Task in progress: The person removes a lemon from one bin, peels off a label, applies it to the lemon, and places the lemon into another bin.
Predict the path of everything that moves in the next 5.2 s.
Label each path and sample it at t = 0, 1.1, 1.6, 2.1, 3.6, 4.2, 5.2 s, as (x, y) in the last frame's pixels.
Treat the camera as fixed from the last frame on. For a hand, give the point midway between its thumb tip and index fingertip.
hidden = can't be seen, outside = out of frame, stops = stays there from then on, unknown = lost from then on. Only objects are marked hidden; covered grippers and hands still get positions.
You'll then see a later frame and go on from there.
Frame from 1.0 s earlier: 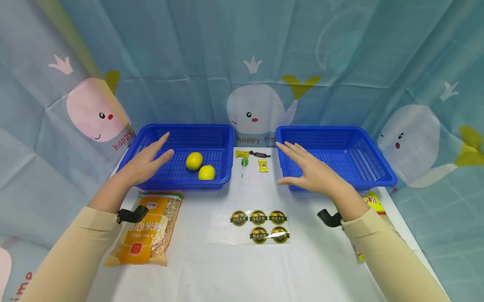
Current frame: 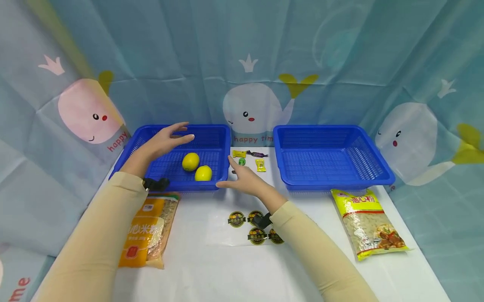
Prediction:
yellow lemon: (191, 162) (191, 161) (193, 157) (185, 154) (245, 186) (256, 193) (253, 190)
left hand: (185, 129) (190, 158) (191, 156) (181, 152) (237, 188) (248, 195) (245, 190)
right hand: (217, 168) (217, 170) (217, 171) (217, 170) (243, 187) (256, 193) (253, 189)

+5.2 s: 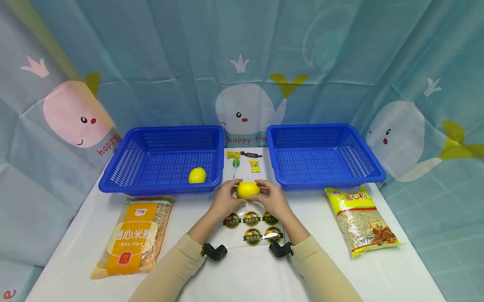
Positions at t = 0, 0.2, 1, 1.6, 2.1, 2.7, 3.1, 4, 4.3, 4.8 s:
round black and gold sticker: (232, 221) (232, 221) (232, 221) (237, 218) (237, 213) (239, 212) (239, 216) (228, 203) (234, 227) (232, 228)
clear sheet of stickers: (244, 229) (244, 229) (244, 229) (248, 228) (248, 223) (249, 222) stops
left hand: (239, 191) (239, 191) (227, 204) (228, 212) (232, 210) (235, 212) (232, 216) (221, 207) (227, 226) (222, 229)
right hand: (248, 190) (248, 190) (254, 206) (253, 216) (253, 212) (255, 212) (253, 212) (260, 211) (261, 209) (259, 206)

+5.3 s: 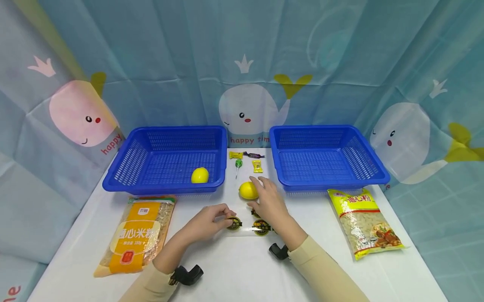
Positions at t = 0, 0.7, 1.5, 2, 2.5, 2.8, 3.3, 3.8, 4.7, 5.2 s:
yellow lemon: (249, 190) (251, 193) (249, 204) (250, 205) (251, 205) (254, 203) stops
round black and gold sticker: (234, 223) (232, 214) (239, 207) (240, 207) (240, 207) (244, 203) (249, 203) (250, 203) (255, 204) (258, 203)
left hand: (225, 224) (225, 215) (234, 207) (235, 206) (237, 207) (238, 208) (239, 206) (239, 207) (246, 205) (248, 207)
right hand: (244, 191) (246, 186) (245, 198) (245, 198) (245, 201) (249, 199) (251, 199) (249, 200) (249, 201) (246, 203)

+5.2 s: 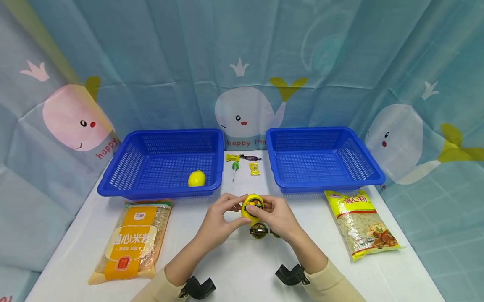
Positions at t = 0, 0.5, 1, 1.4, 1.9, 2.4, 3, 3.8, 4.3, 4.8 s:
yellow lemon: (253, 208) (253, 208) (254, 209) (252, 206) (249, 202) (249, 201) (248, 200) (248, 202) (251, 200) (265, 192)
round black and gold sticker: (255, 206) (258, 204) (260, 206) (255, 207) (249, 201) (248, 199) (246, 199) (246, 200) (250, 198) (264, 190)
left hand: (245, 209) (246, 210) (247, 211) (244, 208) (239, 203) (239, 201) (244, 202) (244, 203) (247, 201) (262, 193)
right hand: (243, 205) (241, 206) (241, 207) (242, 203) (245, 197) (248, 196) (258, 195) (341, 174) (372, 168) (372, 173)

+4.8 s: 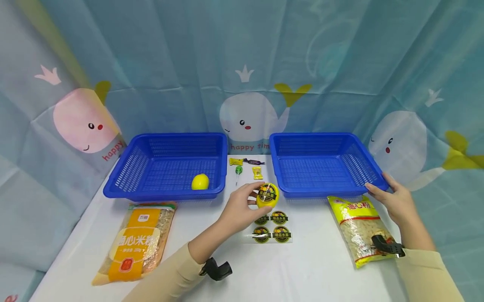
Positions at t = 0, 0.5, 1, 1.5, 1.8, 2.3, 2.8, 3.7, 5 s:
yellow lemon: (268, 196) (283, 181) (295, 179) (337, 158) stops
yellow lemon: (200, 182) (200, 182) (200, 182) (200, 182) (200, 182) (200, 182) (200, 182) (200, 182) (200, 172)
round black and gold sticker: (267, 194) (283, 178) hidden hidden hidden hidden hidden hidden hidden
left hand: (264, 197) (281, 181) (287, 175) (286, 187) (286, 187) (278, 182) (243, 157) (203, 162) (197, 168)
right hand: (375, 179) (374, 179) (374, 178) (375, 179) (375, 177) (373, 165) (304, 159) (215, 179) (210, 182)

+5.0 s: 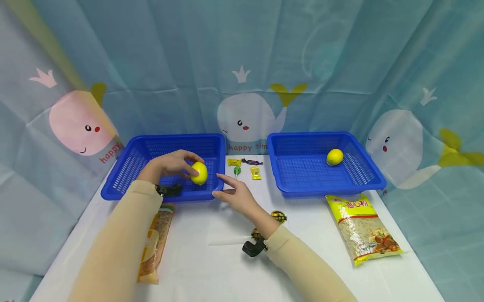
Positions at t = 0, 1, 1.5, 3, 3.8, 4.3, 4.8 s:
yellow lemon: (198, 173) (216, 174) (236, 185) (249, 193) stops
left hand: (195, 169) (208, 171) (229, 183) (241, 192) (235, 196) (231, 209) (247, 220)
right hand: (208, 183) (222, 180) (235, 186) (249, 195) (252, 195) (262, 218) (257, 221)

